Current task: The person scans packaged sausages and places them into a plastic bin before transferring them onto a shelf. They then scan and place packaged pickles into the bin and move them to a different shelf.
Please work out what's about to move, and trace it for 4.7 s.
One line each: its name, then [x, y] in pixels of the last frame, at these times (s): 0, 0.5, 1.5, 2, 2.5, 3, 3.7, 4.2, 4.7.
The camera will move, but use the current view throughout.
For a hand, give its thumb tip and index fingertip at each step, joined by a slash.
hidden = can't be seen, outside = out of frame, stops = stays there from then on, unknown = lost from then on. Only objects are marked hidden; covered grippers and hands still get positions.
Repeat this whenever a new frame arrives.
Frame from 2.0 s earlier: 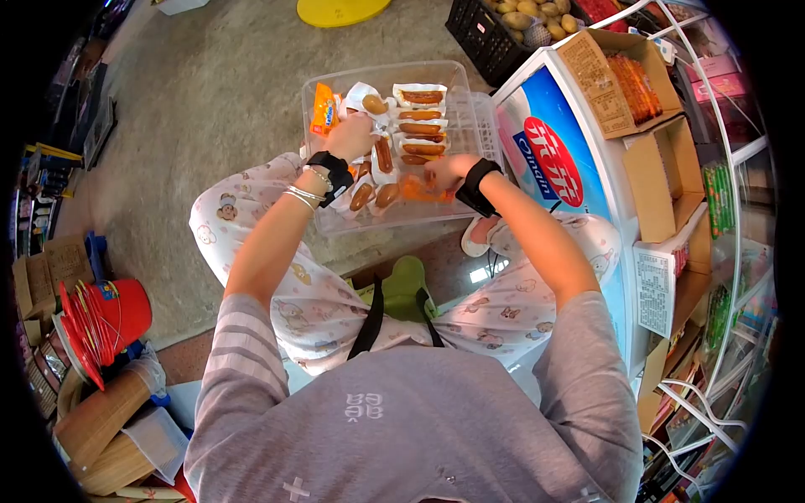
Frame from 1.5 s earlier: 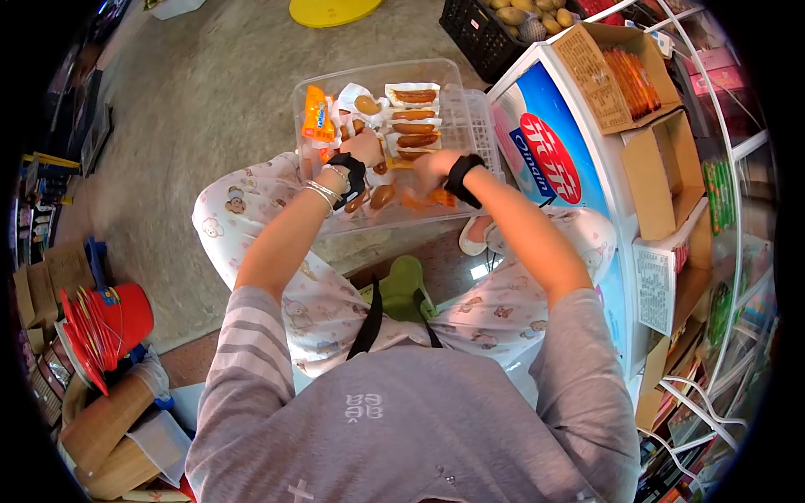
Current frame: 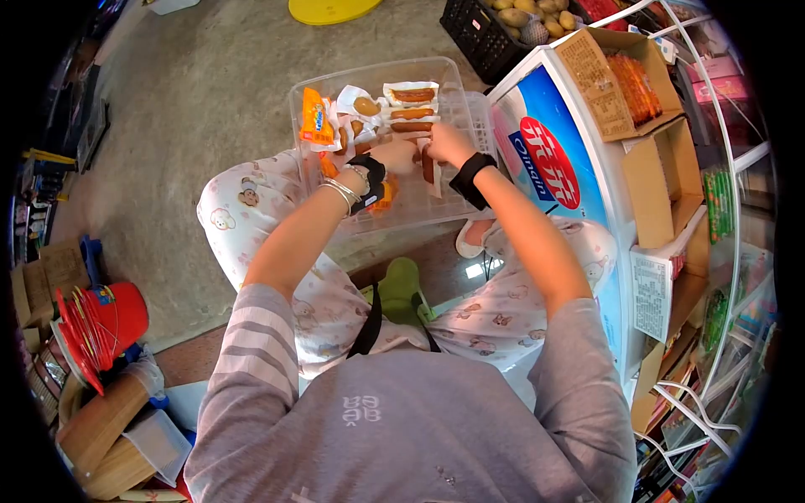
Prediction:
left hand: [418, 165]/[413, 159] [442, 181]/[433, 164] [403, 132]/[404, 114] [407, 127]/[405, 118] [409, 178]/[411, 172] [393, 126]/[392, 114] [389, 115]/[391, 102] [334, 92]/[332, 88] [304, 114]/[302, 105]
right hand: [429, 148]/[433, 146] [437, 154]/[443, 155] [431, 178]/[421, 174] [428, 168]/[427, 165] [440, 142]/[443, 154] [420, 194]/[419, 189] [409, 176]/[408, 175] [413, 174]/[424, 164] [340, 173]/[353, 179]

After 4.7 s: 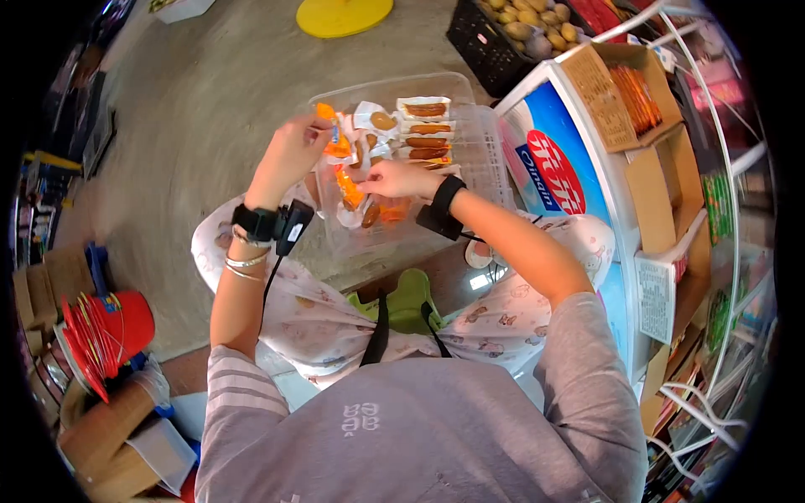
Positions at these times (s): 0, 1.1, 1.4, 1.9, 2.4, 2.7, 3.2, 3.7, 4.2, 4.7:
orange-backed sausage packet: [333, 132] [302, 38] [317, 36] [368, 51] [363, 19] [327, 42] [264, 16] [254, 17] [267, 17] [248, 21]
orange snack packet: [394, 207] hidden hidden hidden hidden hidden hidden [401, 177] [450, 201] [453, 198]
orange-backed sausage packet: [348, 187] hidden hidden [366, 67] [360, 46] hidden hidden hidden hidden hidden
left hand: [327, 128]/[324, 118] [329, 47]/[318, 47] [336, 37]/[315, 34] [371, 35]/[373, 42] [397, 23]/[386, 17] [320, 9]/outside [275, 13]/[251, 8] [266, 22]/[247, 16] [279, 18]/[256, 16] [256, 24]/[238, 23]
right hand: [360, 186]/[371, 192] [374, 199]/[373, 198] [375, 191]/[378, 181] [416, 57]/[424, 58] [421, 29]/[433, 37] [362, 160]/[358, 137] [340, 168]/[344, 159] [402, 169]/[408, 166] [463, 187]/[465, 183] [377, 175]/[378, 166]

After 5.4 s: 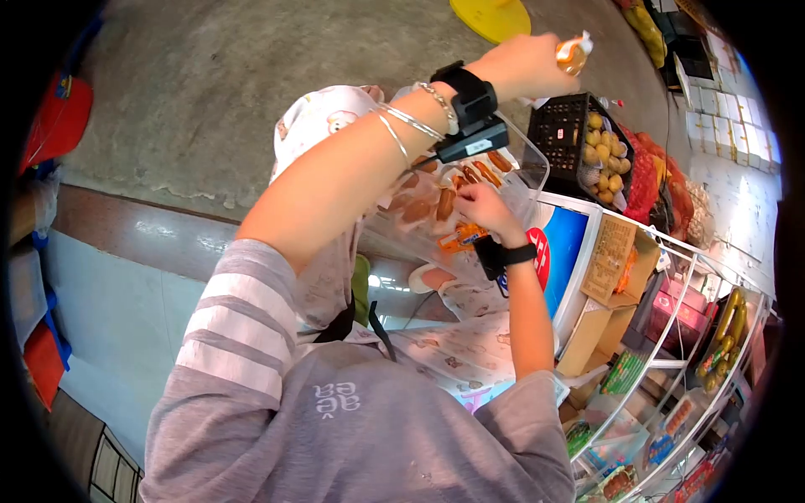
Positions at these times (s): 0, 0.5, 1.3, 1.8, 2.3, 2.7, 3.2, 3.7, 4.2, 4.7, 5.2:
orange-backed sausage packet: [572, 55] [474, 130] [523, 202] hidden hidden hidden hidden [555, 245] [552, 246] [548, 239] [548, 237]
short sausage in white wrapper: [466, 137] [466, 137] [466, 137] [466, 137] [466, 137] [453, 129] [559, 177] [591, 191] [593, 198] [587, 193] [593, 191]
short sausage in white wrapper: hidden [409, 157] [409, 157] [409, 157] [409, 157] [409, 157] [409, 157] [409, 157] [409, 157] [407, 158] [429, 147]
short sausage in white wrapper: hidden [441, 151] [441, 151] [441, 151] [441, 151] [441, 151] [441, 151] [443, 148] [459, 133] [456, 127] [456, 127]
left hand: [572, 88]/[551, 70] [466, 159]/[453, 130] [446, 145]/[444, 132] [451, 143]/[453, 136] [489, 149]/[498, 138] [455, 126]/[451, 106] [564, 158]/[564, 157] [454, 143]/[463, 123] [459, 156]/[460, 144] [430, 169]/[427, 153] [441, 134]/[436, 131]
right hand: [455, 200]/[460, 207] [475, 200]/[483, 182] [534, 196]/[544, 183] [502, 209]/[503, 207] [577, 222]/[583, 215] [582, 218]/[580, 214] [549, 220]/[549, 208] [582, 220]/[586, 210] [583, 223]/[589, 214] [579, 218]/[583, 209] [587, 214]/[591, 196]

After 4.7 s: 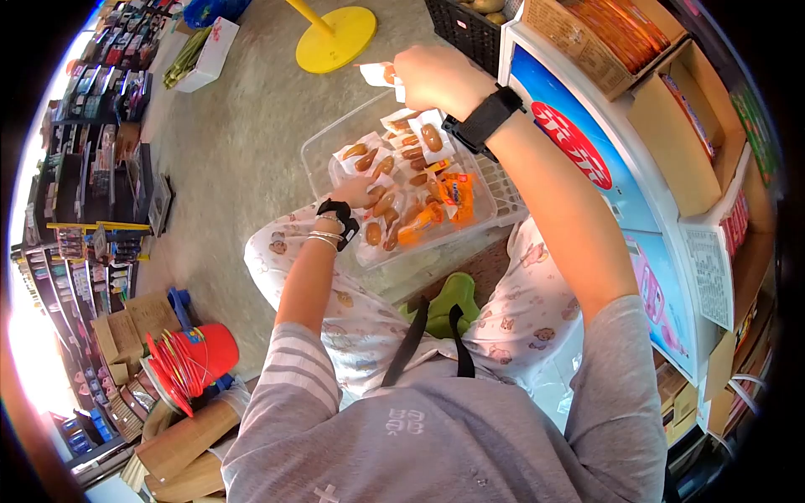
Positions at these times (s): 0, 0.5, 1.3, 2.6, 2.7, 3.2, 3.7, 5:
short sausage in white wrapper: [386, 74] [387, 65] [388, 65] [387, 71] [389, 71] [408, 69] [407, 74] [412, 82]
short sausage in white wrapper: [375, 195] [382, 171] [378, 172] [379, 159] [379, 159] [368, 166] [373, 160] hidden
left hand: [380, 189]/[374, 180] [366, 160]/[366, 161] [360, 166]/[361, 163] [391, 183]/[382, 167] [392, 181]/[381, 166] [368, 188]/[362, 172] [377, 177]/[371, 171] [374, 171]/[373, 160]
right hand: [417, 90]/[411, 80] [412, 79]/[397, 67] [411, 78]/[408, 72] [414, 84]/[410, 73] [416, 84]/[412, 75] [434, 83]/[428, 77] [436, 90]/[432, 80] [439, 98]/[436, 88]

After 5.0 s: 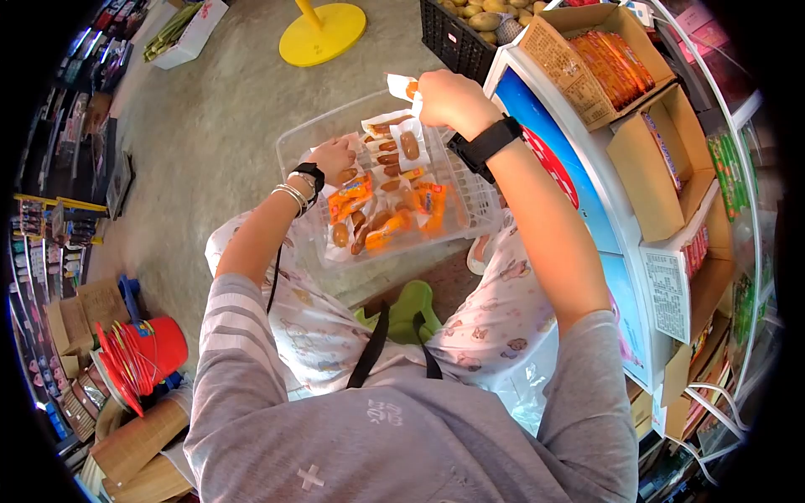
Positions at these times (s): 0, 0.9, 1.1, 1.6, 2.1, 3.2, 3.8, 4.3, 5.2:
orange-backed sausage packet: [410, 145] [408, 146] [406, 145] [403, 146] [401, 146] [403, 166] [412, 153] [416, 152] hidden
short sausage in white wrapper: [410, 89] [398, 93] [401, 98] [394, 101] [391, 102] [348, 165] [366, 124] [367, 123] [380, 120]
short sausage in white wrapper: [340, 234] [340, 234] [340, 234] [340, 234] [340, 234] [345, 221] [340, 209] [335, 197] [344, 189]
left hand: [347, 172]/[348, 161] [338, 186]/[337, 183] [333, 182]/[330, 180] [359, 205]/[351, 192] [340, 186]/[334, 178] [339, 209]/[337, 202] [331, 200]/[324, 195] [348, 227]/[348, 225] [336, 211]/[330, 210]
right hand: [435, 109]/[433, 99] [423, 110]/[422, 102] [428, 120]/[419, 109] [422, 118]/[412, 109] [417, 119]/[412, 112] [376, 182]/[376, 168] [379, 149]/[381, 144] [380, 148]/[382, 141] [393, 150]/[398, 142]

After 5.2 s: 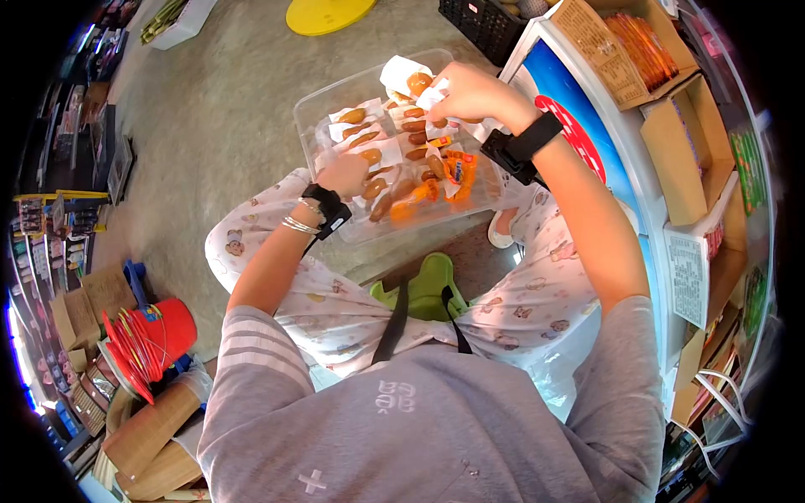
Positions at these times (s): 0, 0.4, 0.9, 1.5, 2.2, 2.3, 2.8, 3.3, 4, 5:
short sausage in white wrapper: [418, 83] [418, 89] [413, 89] [420, 88] [417, 89] [417, 90] [416, 90] [414, 93] [410, 101] [410, 115]
left hand: [359, 180]/[353, 179] [359, 177]/[347, 170] [362, 178]/[357, 178] [360, 172]/[356, 173] [366, 200]/[373, 184] [365, 202]/[369, 187] [369, 158]/[358, 137] [356, 200]/[353, 182] [375, 191]/[369, 174] [411, 203]/[403, 182]
right hand: [433, 114]/[436, 106] [433, 117]/[436, 109] [431, 117]/[434, 107] [438, 118]/[439, 110] [434, 119]/[437, 108] [433, 116]/[435, 106] [434, 118]/[433, 105] [432, 120]/[432, 108] [430, 130]/[433, 110] [436, 141]/[436, 119]

